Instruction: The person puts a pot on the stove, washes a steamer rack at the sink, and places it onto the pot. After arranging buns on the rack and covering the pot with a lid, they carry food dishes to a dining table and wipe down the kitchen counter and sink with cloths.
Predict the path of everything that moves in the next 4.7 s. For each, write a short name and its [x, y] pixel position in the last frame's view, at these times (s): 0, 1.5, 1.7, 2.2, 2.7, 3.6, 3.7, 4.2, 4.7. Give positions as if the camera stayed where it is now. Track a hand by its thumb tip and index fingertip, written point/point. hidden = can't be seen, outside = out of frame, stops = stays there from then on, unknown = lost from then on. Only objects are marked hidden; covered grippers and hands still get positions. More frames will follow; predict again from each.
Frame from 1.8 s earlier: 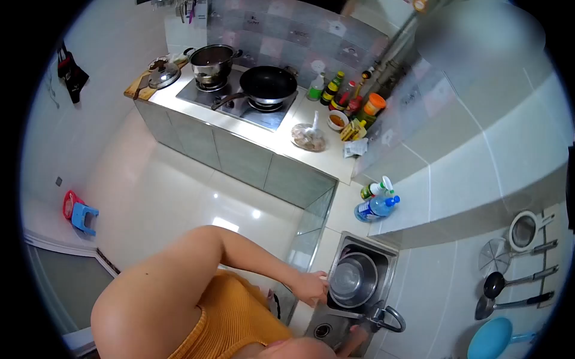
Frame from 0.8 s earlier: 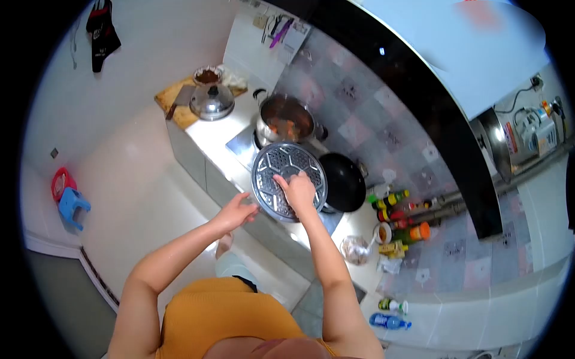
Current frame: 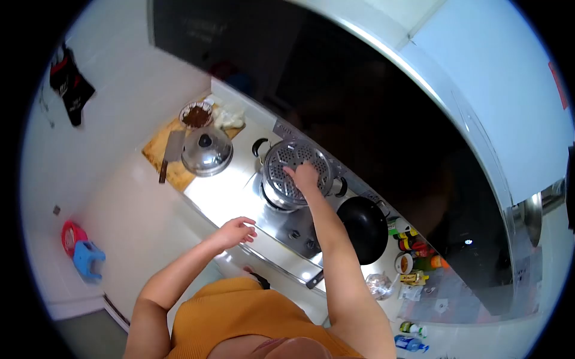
steel pot lid with black knob: [207, 151] [207, 151] [207, 151] [207, 151] [206, 150] [222, 156] [224, 156] [225, 143] [228, 144]
clear plastic bun bag: [227, 116] [227, 116] [227, 116] [227, 116] [227, 116] [233, 115] [229, 112] [172, 142] [191, 163]
left hand: [253, 231]/[256, 227] [230, 167]/[226, 169] [248, 160]/[244, 162] [244, 186]/[237, 190] [196, 133]/[195, 137] [226, 107]/[229, 108] [222, 101]/[226, 101] [169, 130]/[173, 128] [183, 162]/[184, 161]
right hand: [284, 169]/[300, 172] [336, 201]/[348, 202] [333, 202]/[345, 203] [272, 175]/[286, 161] [197, 155]/[206, 144] [213, 142]/[223, 135] [216, 141]/[225, 135] [213, 135]/[228, 128] [184, 167]/[189, 166]

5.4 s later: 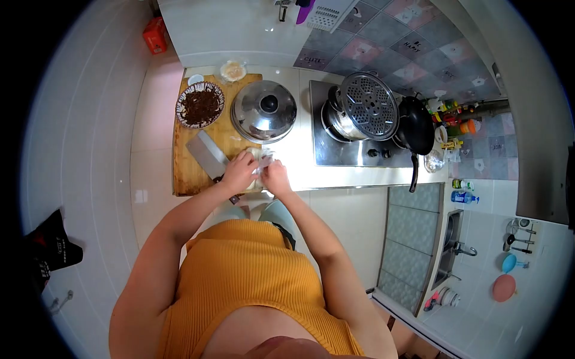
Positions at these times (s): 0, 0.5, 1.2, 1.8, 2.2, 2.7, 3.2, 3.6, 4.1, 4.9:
clear plastic bun bag: [259, 165] [260, 160] [268, 157] [296, 175] [303, 172] [321, 178] [327, 179] [327, 182] stops
white oblong bun: hidden hidden hidden hidden hidden [373, 150] [397, 120] stops
left hand: [256, 173]/[256, 168] [245, 152]/[245, 149] [239, 137]/[242, 140] [273, 160]/[272, 159] [317, 185]/[319, 177] [362, 148]/[355, 145] [372, 132]/[371, 123] [307, 188]/[303, 171] [390, 129]/[396, 118] [319, 191]/[316, 184]
right hand: [266, 173]/[265, 163] [279, 168]/[281, 160] [309, 162]/[307, 154] [331, 198]/[337, 183] [339, 196]/[342, 179] [347, 192]/[347, 175] [352, 192]/[350, 174] [351, 193]/[349, 171] [352, 191]/[350, 172] [354, 197]/[353, 174]

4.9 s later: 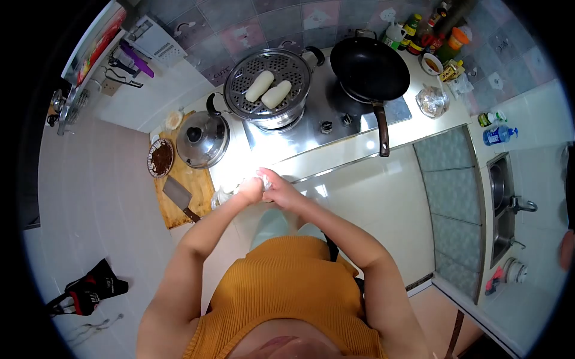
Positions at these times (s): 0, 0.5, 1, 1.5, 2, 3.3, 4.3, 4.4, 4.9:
clear plastic bun bag: [236, 191] [247, 187] [248, 186] [243, 192] [239, 191] [232, 182] [241, 187] [238, 185] [246, 191]
white oblong bun: hidden hidden hidden hidden hidden [233, 165] [249, 101] stops
left hand: [262, 195]/[260, 189] [262, 66]/[266, 52] [259, 116]/[259, 116] [248, 192]/[247, 180] [241, 85]/[232, 70] [229, 174]/[238, 159] [252, 188]/[253, 186] [248, 182]/[247, 183] [236, 164]/[240, 152]
right hand: [265, 196]/[260, 170] [266, 188]/[263, 169] [267, 188]/[271, 160] [261, 195]/[261, 167] [255, 197]/[254, 170] [253, 187]/[252, 161] [263, 190]/[258, 164] [259, 191]/[254, 166] [261, 189]/[259, 165]

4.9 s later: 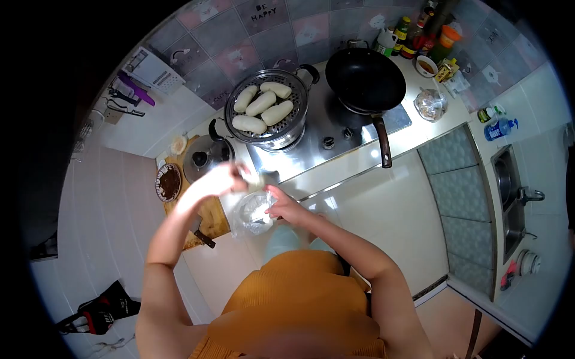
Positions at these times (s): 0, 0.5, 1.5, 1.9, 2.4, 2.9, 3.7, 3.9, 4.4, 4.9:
steel pot lid with black knob: [208, 159] [208, 159] [208, 159] [208, 159] [208, 159] [204, 169] [264, 99] stops
clear plastic bun bag: [254, 213] [257, 214] [259, 216] [311, 206] [332, 217] [336, 209] [341, 201] [324, 198] [281, 175] [211, 221]
white oblong bun: [252, 179] [282, 79] [278, 78] [278, 78] [278, 78] [278, 78] hidden hidden hidden hidden
white oblong bun: hidden hidden [256, 178] [249, 76] [251, 82] [251, 82] hidden hidden hidden hidden
left hand: [242, 188]/[245, 176] [273, 81]/[279, 69] [254, 192]/[264, 175] [249, 79]/[246, 72] [199, 115]/[195, 115] [195, 162]/[191, 157] [256, 78]/[258, 77] [262, 83]/[261, 82] [268, 92]/[257, 81] [194, 231]/[197, 217]
right hand: [268, 210]/[265, 186] [270, 210]/[268, 185] [299, 209]/[294, 188] [336, 226]/[334, 204] [360, 231]/[363, 214] [361, 230]/[367, 215] [363, 222]/[365, 206] [349, 213]/[351, 196] [312, 162]/[309, 144] [224, 193]/[222, 177]

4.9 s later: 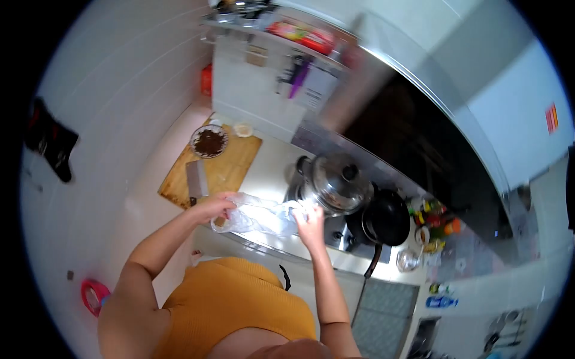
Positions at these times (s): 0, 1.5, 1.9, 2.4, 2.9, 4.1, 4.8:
clear plastic bun bag: [259, 216] [168, 207] [155, 224] [118, 228] [82, 293] [186, 173] [184, 169]
small white plastic cup: [216, 123] [216, 123] [215, 120] [121, 203] [73, 289] hidden hidden
plastic-wrapped tub of pale food: [243, 129] [243, 129] [243, 129] [243, 129] [243, 129] [245, 131] [234, 173]
left hand: [234, 207]/[241, 199] [159, 212]/[164, 212] [153, 217]/[153, 222] [114, 211]/[116, 209] [77, 292]/[78, 296] [196, 152]/[194, 150] [191, 151]/[195, 143]
right hand: [296, 213]/[303, 202] [218, 118]/[223, 118] [218, 115]/[220, 117] [122, 196]/[123, 197] [77, 240]/[80, 237] [247, 128]/[261, 127] [236, 170]/[244, 170]

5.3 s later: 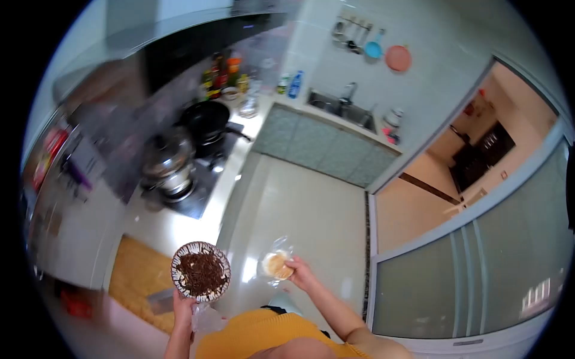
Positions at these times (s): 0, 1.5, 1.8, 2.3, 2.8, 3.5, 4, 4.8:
clear plastic bun bag: [207, 320] [422, 175] [431, 176] [468, 189] [480, 223] [492, 246] [486, 254] [496, 250]
patterned bowl of dark food: [200, 272] [438, 171] [445, 172] [480, 194] [490, 228] [500, 247] [494, 254] [502, 250]
plastic-wrapped tub of pale food: [278, 264] [444, 194] [457, 189] [479, 215] [489, 247] [506, 254] [503, 260] [505, 260]
left hand: [193, 300]/[184, 284] [424, 168]/[425, 167] [433, 169]/[434, 169] [472, 191]/[473, 191] [484, 224]/[483, 225] [495, 244]/[494, 244] [488, 253]/[487, 252] [498, 244]/[494, 245]
right hand: [286, 262]/[283, 256] [443, 202]/[441, 200] [456, 197]/[455, 195] [474, 222]/[473, 224] [483, 254]/[482, 256] [502, 262]/[500, 263] [496, 266]/[497, 269] [498, 250]/[496, 251]

